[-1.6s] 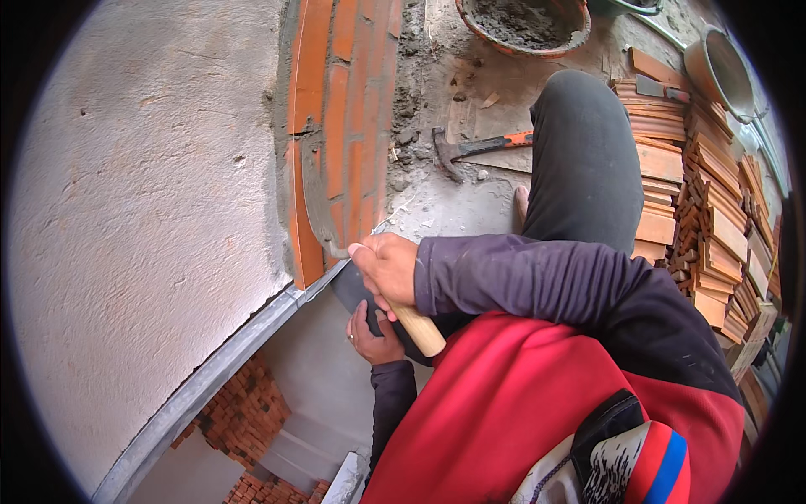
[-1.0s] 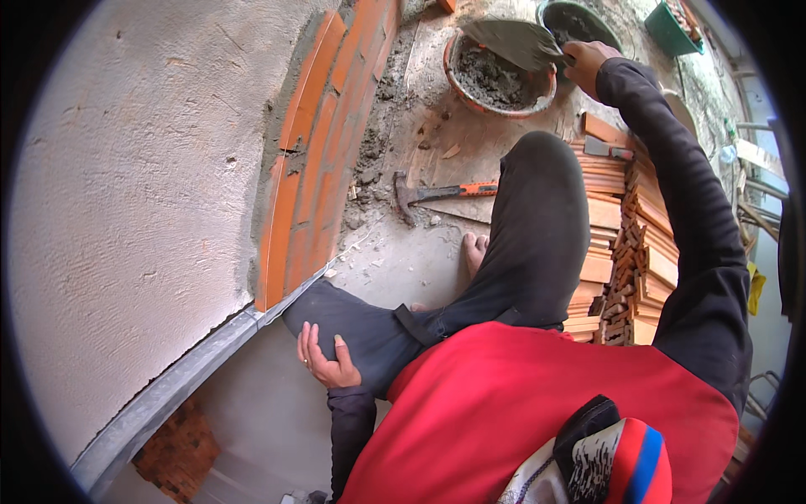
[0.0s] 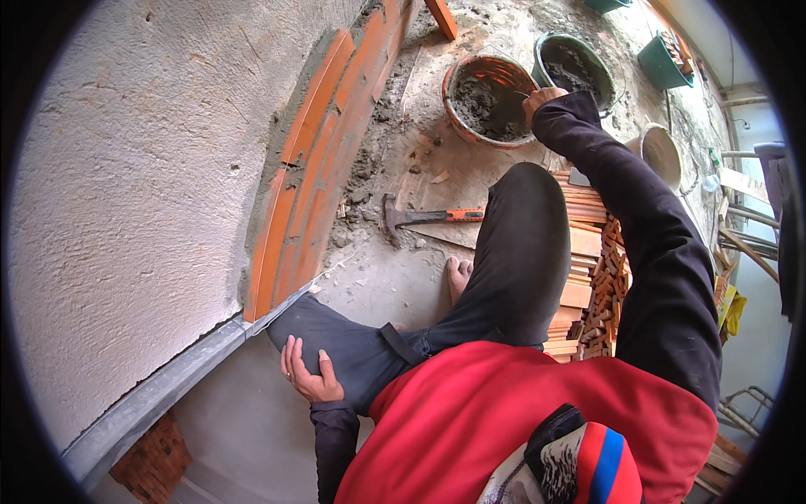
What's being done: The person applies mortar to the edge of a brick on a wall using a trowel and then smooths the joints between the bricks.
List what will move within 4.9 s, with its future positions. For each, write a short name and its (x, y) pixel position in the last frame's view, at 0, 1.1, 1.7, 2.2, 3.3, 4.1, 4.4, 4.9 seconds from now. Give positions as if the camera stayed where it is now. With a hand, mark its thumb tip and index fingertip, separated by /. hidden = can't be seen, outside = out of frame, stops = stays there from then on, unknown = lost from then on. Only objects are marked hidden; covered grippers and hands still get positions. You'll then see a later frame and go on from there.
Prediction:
pointed steel trowel with wooden handle: (514, 91) (494, 85) (438, 213) (344, 234) (315, 265) (323, 239) (333, 214) (305, 217)
right hand: (533, 113)/(537, 113) (536, 118)/(528, 121) (368, 268)/(378, 262) (309, 288)/(316, 285) (338, 279)/(344, 301) (341, 253)/(351, 279) (349, 233)/(356, 262) (319, 238)/(322, 261)

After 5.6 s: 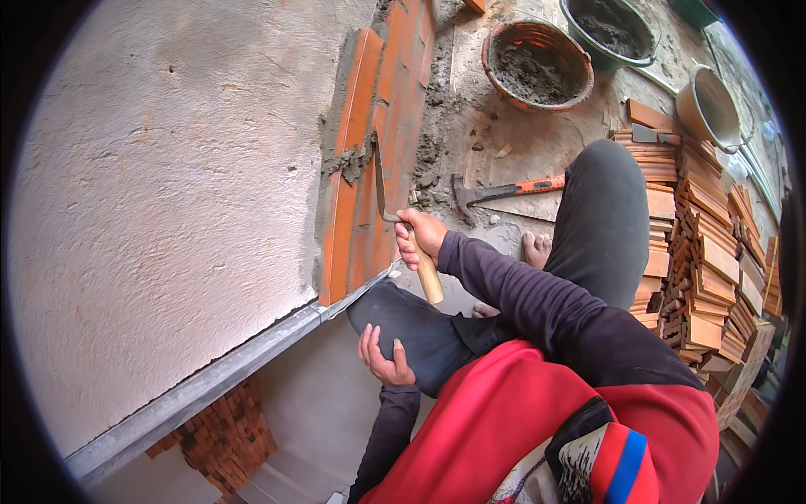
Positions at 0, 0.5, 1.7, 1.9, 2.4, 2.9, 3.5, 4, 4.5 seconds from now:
pointed steel trowel with wooden handle: (382, 199) (362, 223) (584, 69) (587, 116) (493, 134) (394, 157) (419, 181) (393, 192) (387, 197)
left hand: (398, 345)/(379, 330) (397, 345)/(378, 330) (332, 348)/(297, 339) (262, 359)/(214, 352) (167, 278)/(131, 295) (182, 253)/(147, 263) (179, 254)/(145, 267) stops
right hand: (400, 216)/(405, 236) (382, 243)/(391, 265) (605, 92)/(611, 111) (605, 134)/(611, 136) (552, 142)/(556, 134) (436, 142)/(448, 129) (439, 230)/(445, 225) (384, 244)/(395, 241) (378, 256)/(391, 249)

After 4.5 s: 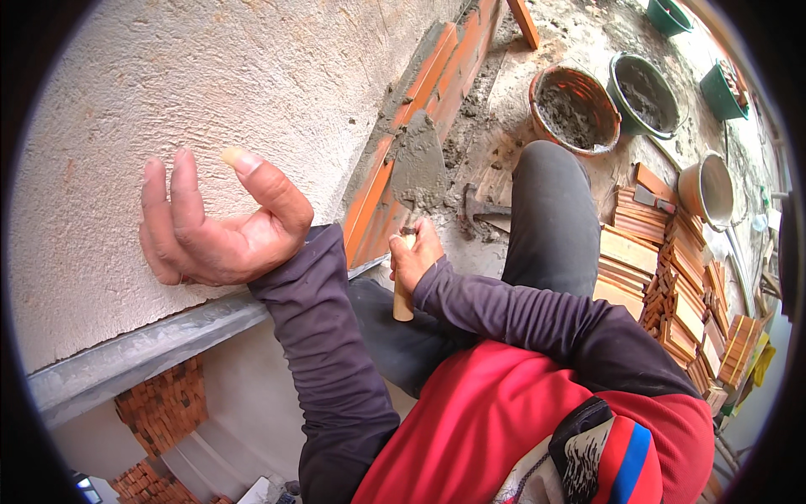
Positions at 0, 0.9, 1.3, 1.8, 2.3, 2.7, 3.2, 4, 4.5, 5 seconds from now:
pointed steel trowel with wooden handle: (418, 183) (439, 156) (424, 168) (412, 181) (410, 189) (412, 194) (424, 188) (604, 166) (653, 117) (468, 149)
left hand: (240, 148)/(187, 152) (240, 145)/(182, 151) (238, 141)/(179, 146) (239, 142)/(178, 146) (241, 143)/(180, 149) (236, 146)/(179, 149) (240, 143)/(180, 147) (238, 143)/(180, 144) (243, 148)/(188, 149) (253, 146)/(211, 135)
right hand: (392, 237)/(406, 234) (414, 206)/(423, 203) (403, 221)/(414, 215) (394, 238)/(402, 234) (392, 243)/(397, 238) (395, 252)/(400, 245) (423, 241)/(427, 241) (614, 208)/(615, 190) (631, 176)/(631, 165) (522, 166)/(520, 181)

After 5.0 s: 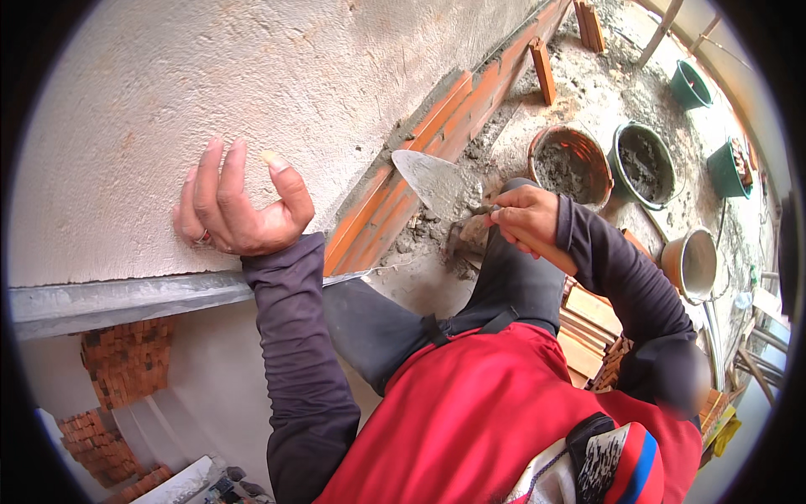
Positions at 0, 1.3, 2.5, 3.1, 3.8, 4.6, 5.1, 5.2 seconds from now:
pointed steel trowel with wooden handle: (453, 193) (510, 113) (493, 31) (496, 22) (535, 184) (411, 203) (378, 233) (372, 241)
right hand: (497, 215)/(495, 229) (543, 127)/(536, 149) (469, 67)/(473, 59) (469, 63)/(473, 56) (489, 173)/(489, 174) (419, 227)/(412, 242) (388, 258)/(386, 278) (385, 265)/(383, 284)

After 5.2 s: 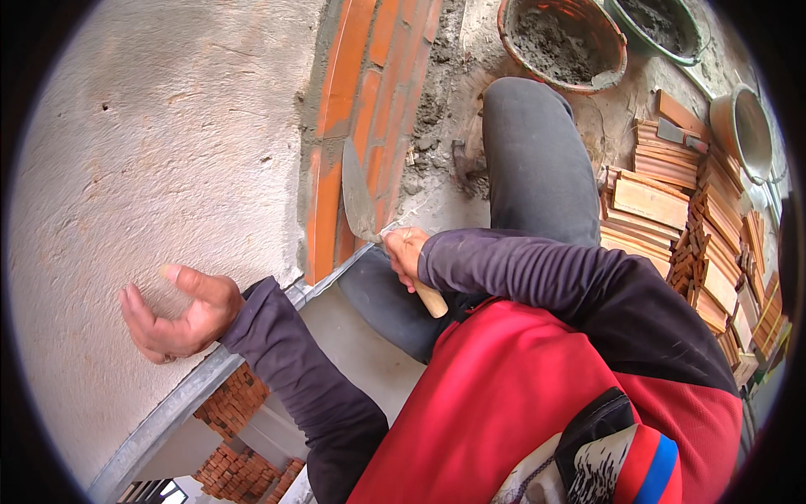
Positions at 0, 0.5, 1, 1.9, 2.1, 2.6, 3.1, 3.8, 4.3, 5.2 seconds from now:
pointed steel trowel with wooden handle: (360, 214) (354, 232) (347, 218) (354, 219) (362, 242) (361, 215) (393, 207) (366, 211) (359, 208) (375, 205)
left hand: (166, 262)/(130, 279) (167, 261)/(128, 276) (169, 262)/(131, 280) (173, 263)/(132, 279) (176, 265)/(135, 280) (179, 258)/(141, 272) (182, 256)/(146, 265) (184, 258)/(147, 263) (184, 261)/(150, 261) (178, 257)/(145, 268)
right hand: (384, 233)/(390, 254) (375, 255)/(384, 276) (366, 242)/(371, 267) (371, 246)/(378, 268) (385, 261)/(391, 285) (381, 241)/(388, 263) (413, 234)/(419, 252) (376, 251)/(383, 258) (371, 250)/(377, 257) (387, 239)/(390, 252)

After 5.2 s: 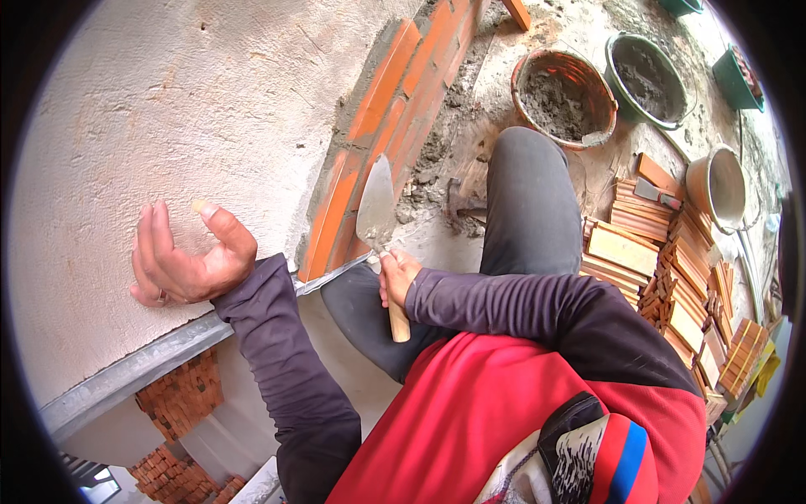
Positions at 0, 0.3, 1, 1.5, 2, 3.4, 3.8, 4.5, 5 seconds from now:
pointed steel trowel with wooden handle: (375, 220) (388, 174) (367, 226) (367, 241) (414, 114) (582, 94) (628, 127) (607, 131) (581, 123)
right hand: (381, 254)/(381, 267) (396, 200)/(394, 221) (382, 250)/(386, 272) (382, 263)/(382, 286) (426, 138)/(427, 159) (605, 118)/(611, 117) (659, 129)/(675, 143) (633, 144)/(637, 168) (612, 117)/(625, 129)

